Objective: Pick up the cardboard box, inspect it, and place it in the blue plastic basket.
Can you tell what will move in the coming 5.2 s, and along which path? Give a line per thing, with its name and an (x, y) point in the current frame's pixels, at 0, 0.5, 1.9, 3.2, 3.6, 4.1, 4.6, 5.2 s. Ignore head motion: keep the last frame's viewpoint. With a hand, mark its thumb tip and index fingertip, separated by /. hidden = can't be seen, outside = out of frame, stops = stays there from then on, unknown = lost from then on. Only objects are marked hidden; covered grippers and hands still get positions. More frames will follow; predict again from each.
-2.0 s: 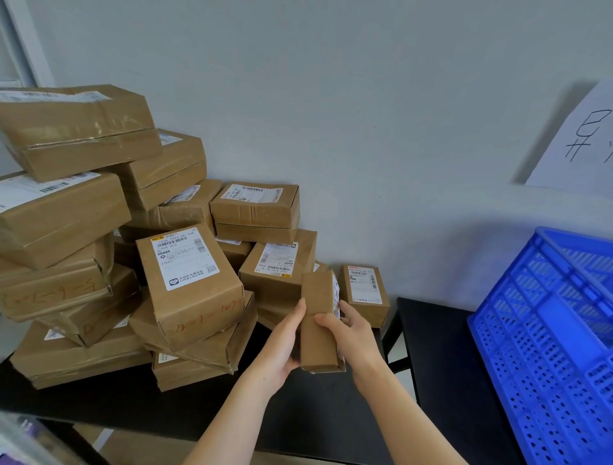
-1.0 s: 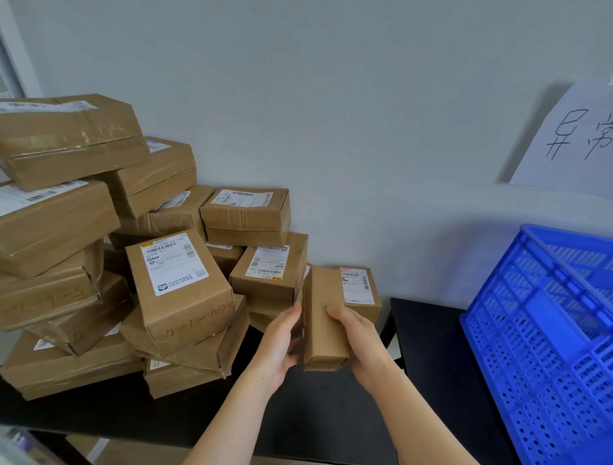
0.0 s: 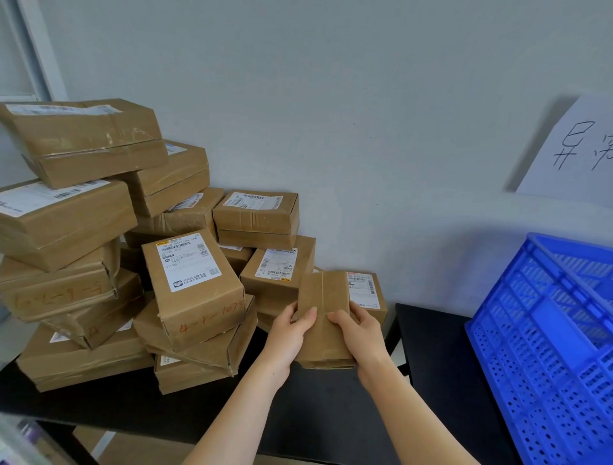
small cardboard box with red writing on label: (325, 319) (326, 320) (326, 325) (335, 328) (335, 326) (332, 337) (323, 343) (329, 342)
left hand: (313, 300)/(306, 295) (316, 302)/(309, 294) (303, 305)/(300, 298) (323, 307)/(320, 314) (325, 306)/(320, 316) (326, 303)/(324, 329) (309, 306)/(325, 336) (315, 305)/(330, 339)
right hand: (329, 309)/(337, 297) (332, 311)/(337, 297) (334, 317)/(352, 299) (339, 313)/(340, 308) (339, 308)/(336, 305) (341, 297)/(334, 299) (318, 345)/(324, 298) (325, 348)/(328, 303)

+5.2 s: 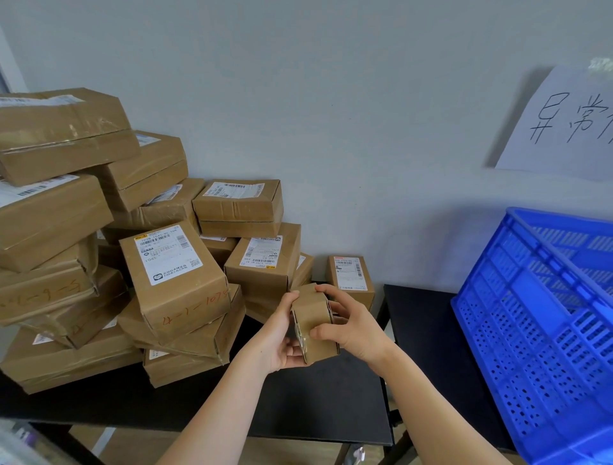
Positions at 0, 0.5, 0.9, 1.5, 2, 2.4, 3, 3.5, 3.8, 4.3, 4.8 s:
small cardboard box with red writing on label: (314, 325) (318, 309) (331, 299) (334, 269) (335, 265) (340, 261) (435, 254) outside outside (577, 298) (513, 310)
left hand: (300, 290)/(317, 322) (310, 290)/(306, 296) (339, 299)/(312, 276) (343, 287)/(319, 247) (333, 271)/(321, 251) (336, 258)/(328, 251) (413, 244)/(405, 242) (606, 187)/(587, 188) outside (540, 293)/(541, 295) (497, 308)/(478, 300)
right hand: (309, 330)/(311, 287) (329, 302)/(325, 277) (343, 276)/(342, 260) (340, 260)/(343, 235) (347, 250)/(344, 230) (348, 261)/(360, 247) (449, 255)/(451, 242) outside outside (576, 295)/(579, 294) (520, 308)/(505, 306)

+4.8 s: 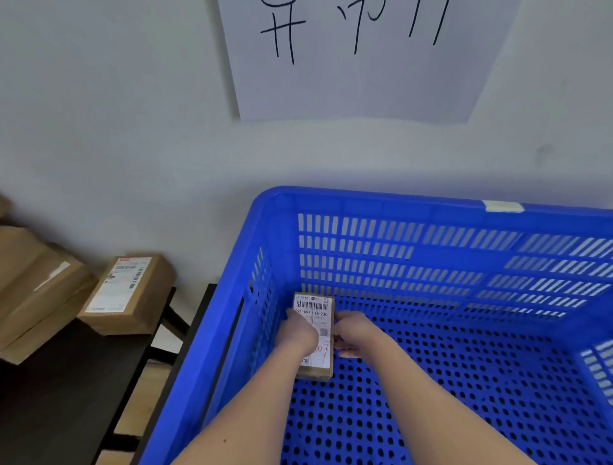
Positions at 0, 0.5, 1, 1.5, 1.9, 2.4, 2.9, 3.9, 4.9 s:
larger cardboard box with yellow-cornered label: outside outside outside outside outside outside outside outside (15, 421)
left hand: (301, 329)/(293, 312) (313, 269)/(315, 247) (157, 240)/(168, 205) outside outside outside outside outside outside
right hand: (332, 329)/(325, 322) (347, 276)/(336, 267) (195, 251)/(162, 251) outside outside outside outside outside outside/(36, 384)

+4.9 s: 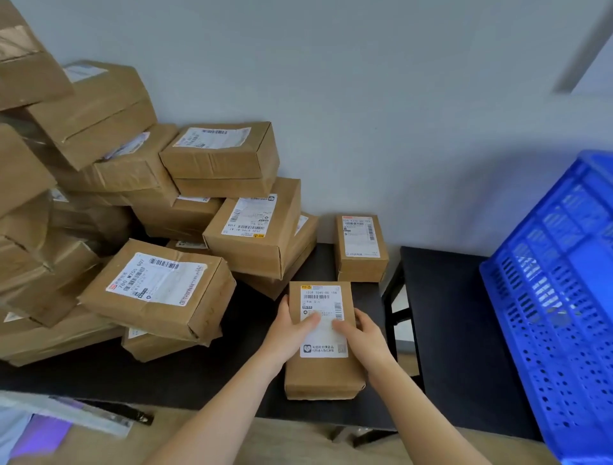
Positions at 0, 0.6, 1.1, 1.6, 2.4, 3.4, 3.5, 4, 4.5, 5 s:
larger cardboard box with yellow-cornered label: (323, 338) (323, 341) (322, 341) (322, 340) (321, 328) stops
left hand: (320, 310)/(292, 292) (320, 319)/(303, 309) (318, 320)/(301, 309) (318, 320)/(302, 309) (310, 296)/(278, 292) (319, 301)/(298, 288) (320, 302)/(299, 288) (319, 302)/(300, 288) (320, 302)/(299, 287) (286, 303)/(289, 291)
right hand: (332, 322)/(345, 307) (323, 323)/(340, 318) (322, 323)/(337, 316) (323, 324)/(337, 318) (336, 305)/(347, 289) (328, 302)/(342, 294) (329, 302)/(343, 294) (328, 303)/(341, 295) (328, 304)/(338, 296) (312, 299)/(337, 269)

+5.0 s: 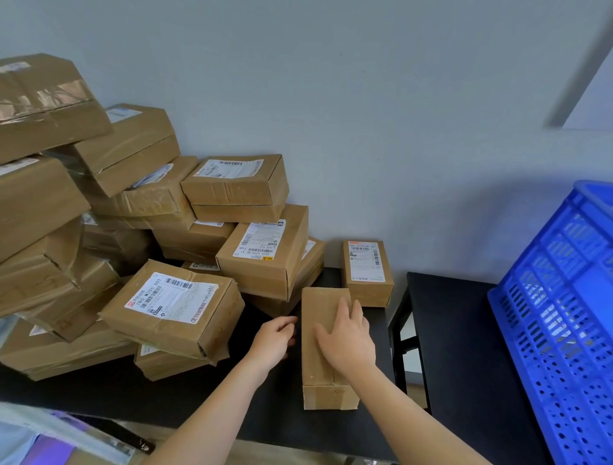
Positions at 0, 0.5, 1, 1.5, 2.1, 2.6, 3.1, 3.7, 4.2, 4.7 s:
left hand: (292, 323)/(296, 312) (296, 326)/(296, 311) (316, 320)/(298, 322) (333, 332)/(313, 323) (332, 336)/(312, 326) (332, 336)/(312, 327) (331, 336)/(310, 330) (307, 314)/(312, 329) (300, 321)/(297, 321) (317, 307)/(293, 314)
right hand: (318, 320)/(343, 291) (306, 340)/(349, 292) (332, 327)/(356, 298) (340, 336)/(354, 324) (340, 338)/(356, 325) (340, 340)/(358, 325) (340, 338)/(359, 325) (341, 338)/(362, 325) (353, 334)/(358, 330) (355, 332)/(359, 327)

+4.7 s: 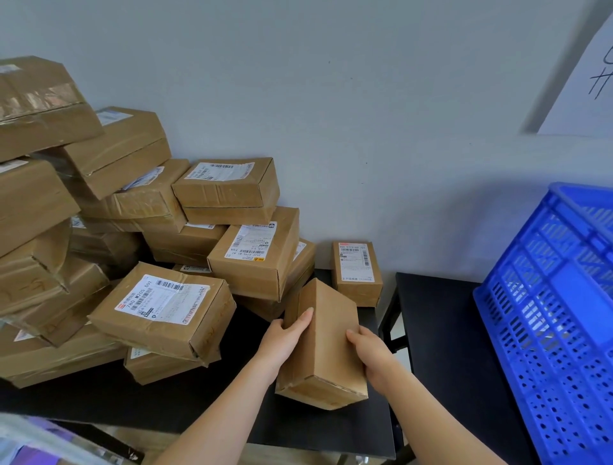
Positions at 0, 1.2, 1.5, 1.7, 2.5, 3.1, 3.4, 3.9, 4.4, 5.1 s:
larger cardboard box with yellow-cornered label: (321, 344) (327, 349) (327, 349) (328, 350) (333, 338) (327, 327) stops
left hand: (308, 306)/(284, 315) (324, 322)/(305, 313) (324, 322)/(305, 313) (324, 322)/(304, 313) (304, 275)/(304, 292) (326, 293)/(298, 291) (322, 294)/(295, 291) (321, 295)/(295, 293) (321, 293)/(295, 296) (288, 331)/(293, 324)
right hand: (345, 331)/(349, 327) (326, 330)/(335, 326) (326, 330)/(335, 325) (325, 330)/(335, 325) (363, 280)/(351, 292) (330, 295)/(346, 286) (324, 297)/(342, 289) (324, 296)/(342, 289) (325, 297)/(342, 289) (360, 344)/(350, 329)

